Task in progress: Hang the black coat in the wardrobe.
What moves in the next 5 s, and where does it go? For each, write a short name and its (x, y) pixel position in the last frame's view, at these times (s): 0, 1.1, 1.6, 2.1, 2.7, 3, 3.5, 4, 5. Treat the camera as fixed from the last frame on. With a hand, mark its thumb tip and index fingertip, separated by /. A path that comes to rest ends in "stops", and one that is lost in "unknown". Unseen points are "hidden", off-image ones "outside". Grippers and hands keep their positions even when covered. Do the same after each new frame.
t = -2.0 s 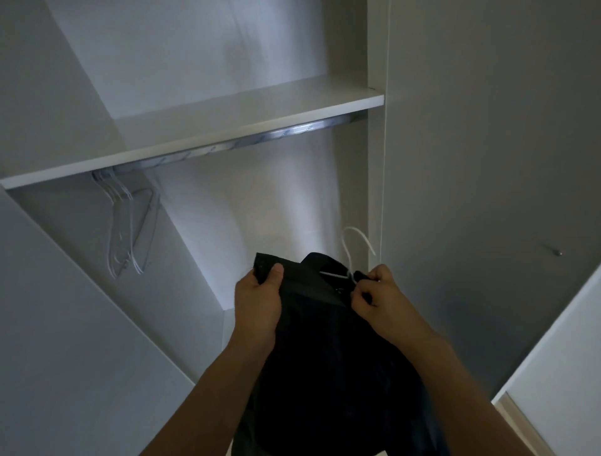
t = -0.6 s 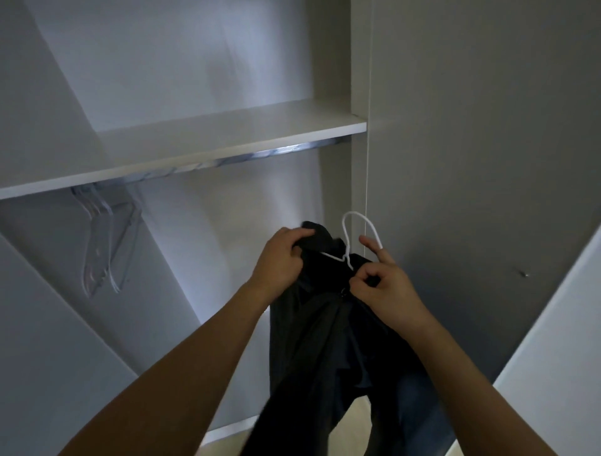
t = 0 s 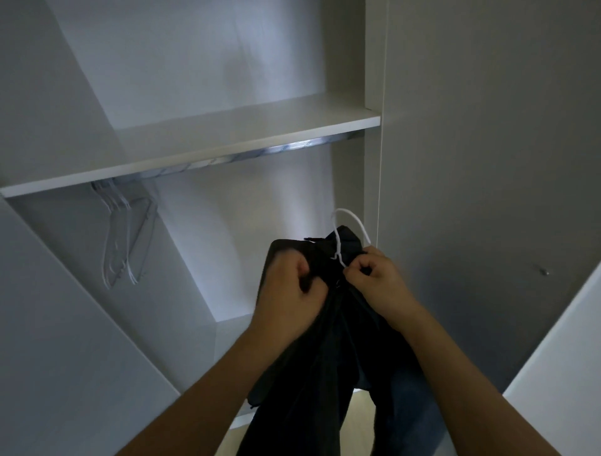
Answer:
black coat: (343, 353) (331, 359) (328, 343) (354, 342) (344, 361) (333, 345) (332, 369) (324, 371) (312, 366)
white wire hanger: (339, 258) (337, 256) (360, 234) (359, 233) (338, 252) (327, 241) (316, 267) (327, 259) (319, 254)
left hand: (318, 275)/(309, 275) (300, 267)/(307, 272) (288, 270)/(282, 269) (278, 304)/(263, 323) (309, 302)/(297, 320) (278, 305)/(268, 317) (277, 306)/(289, 306) (271, 309)/(285, 312) (279, 303)/(274, 299)
right hand: (345, 272)/(350, 282) (334, 275)/(334, 282) (357, 243)/(355, 253) (351, 254)/(352, 260) (329, 262)/(335, 275) (325, 244)/(321, 256) (308, 274)/(320, 276) (318, 255)/(325, 275) (287, 250)/(298, 270)

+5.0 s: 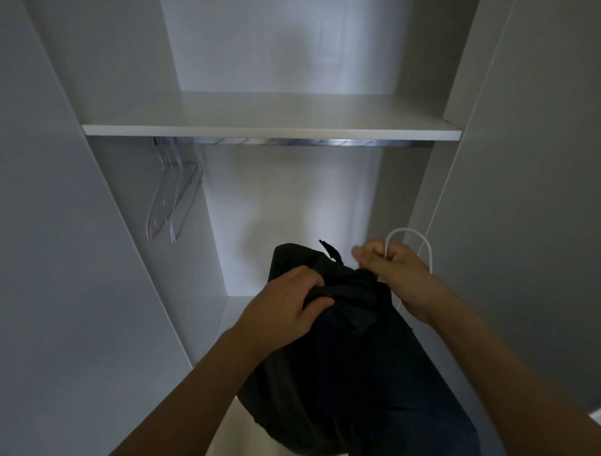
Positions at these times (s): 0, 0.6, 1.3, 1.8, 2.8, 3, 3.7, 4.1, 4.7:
black coat: (357, 367) (356, 380) (349, 368) (339, 339) (269, 269) (261, 254) (236, 229) (239, 245) (240, 224)
white wire hanger: (386, 258) (377, 289) (378, 265) (360, 256) (265, 205) (258, 191) (233, 172) (228, 164) (233, 163)
left hand: (332, 296)/(324, 291) (320, 287)/(322, 287) (320, 299)/(313, 309) (299, 277)/(283, 263) (255, 251)/(266, 245) (250, 229)/(257, 221) (236, 206)/(236, 199) (238, 203)/(233, 202) (362, 277)/(364, 264)
right hand: (352, 245)/(361, 269) (340, 301)/(336, 297) (361, 239)/(368, 253) (365, 183)/(362, 209) (264, 195)/(262, 188) (264, 183)/(257, 172) (245, 176)/(242, 178) (265, 191)/(274, 182) (420, 320)/(438, 300)

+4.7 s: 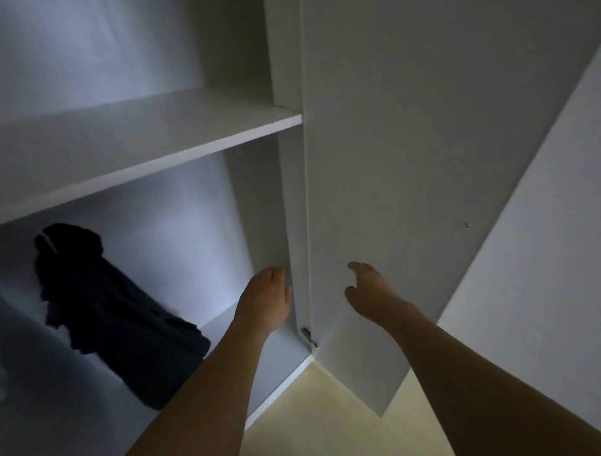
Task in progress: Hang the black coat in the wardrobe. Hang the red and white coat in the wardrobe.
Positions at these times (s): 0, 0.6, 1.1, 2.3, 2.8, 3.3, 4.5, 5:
left hand: (288, 282)/(280, 268) outside unknown
right hand: (352, 288)/(351, 263) outside unknown

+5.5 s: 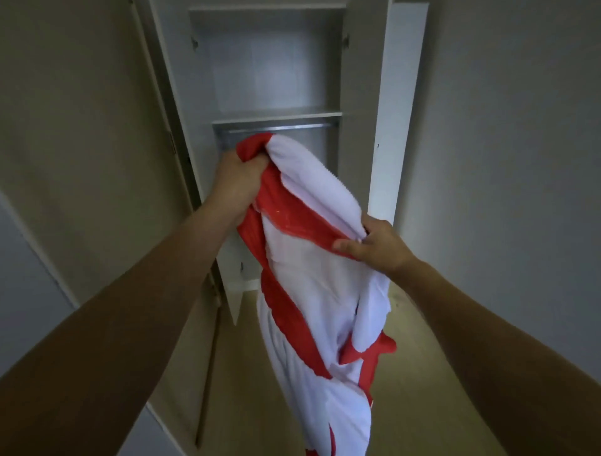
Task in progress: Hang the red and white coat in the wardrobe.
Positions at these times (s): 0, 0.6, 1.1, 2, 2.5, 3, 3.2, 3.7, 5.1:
red and white coat: (315, 291) (311, 210) (308, 182) (290, 161) (272, 171) (274, 175) (274, 169) (276, 171) (296, 183)
white wire hanger: hidden hidden (235, 151) (235, 151) (235, 151) (235, 151) (235, 151) (236, 154) (281, 130)
left hand: (270, 153)/(279, 143) (304, 178)/(301, 174) (283, 126)/(284, 126) (272, 131)/(276, 127) (262, 134)/(266, 132) (265, 160)/(264, 162) (248, 155)/(241, 157) (235, 163)/(234, 165) (265, 140)/(268, 144)
right hand: (331, 240)/(346, 235) (306, 147)/(304, 141) (327, 164)/(332, 163) (322, 154)/(320, 157) (283, 165)/(286, 167) (278, 141)/(278, 136) (274, 137)/(270, 133) (281, 142)/(279, 146) (291, 152)/(293, 154)

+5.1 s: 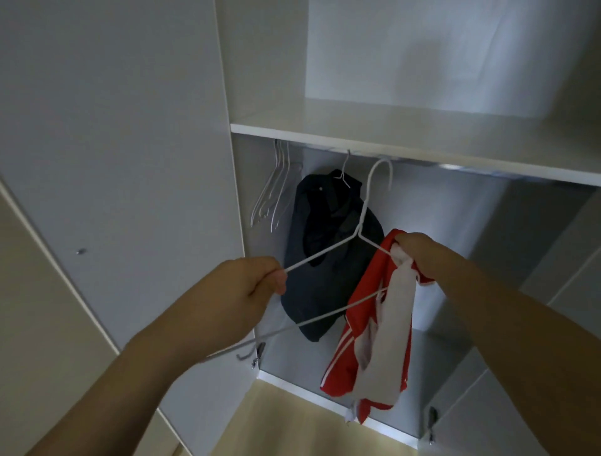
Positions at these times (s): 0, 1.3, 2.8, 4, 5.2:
red and white coat: (380, 329) (476, 358) (449, 311) (501, 379) (511, 376)
white wire hanger: (352, 259) (504, 233) (546, 200) outside outside
left hand: (278, 267)/(281, 292) (373, 274)/(376, 285) (346, 301)/(338, 287) (394, 319)/(394, 304) (433, 379)/(447, 373)
right hand: (395, 252)/(399, 263) (543, 191)/(524, 223) (539, 218)/(554, 198) outside outside/(584, 313)

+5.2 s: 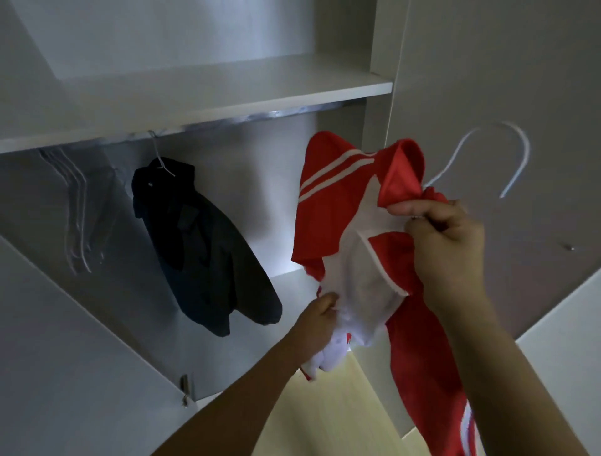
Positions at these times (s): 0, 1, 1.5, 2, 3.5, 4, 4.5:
red and white coat: (376, 273) (363, 338) (390, 326) (388, 332) (380, 336) (369, 326) (350, 347)
white wire hanger: (423, 190) (436, 263) (451, 260) (450, 266) (444, 285) (407, 255) (389, 256)
left hand: (332, 309)/(339, 295) (381, 265)/(400, 235) (343, 279)/(335, 281) (364, 267)/(361, 259) (376, 269)/(377, 273) (357, 233)/(365, 243) (356, 265)/(346, 279)
right hand: (412, 219)/(394, 203) (374, 321)/(403, 250) (428, 284)/(423, 271) (424, 282)/(414, 279) (413, 297)/(409, 294) (362, 284)/(373, 257) (378, 287)/(361, 264)

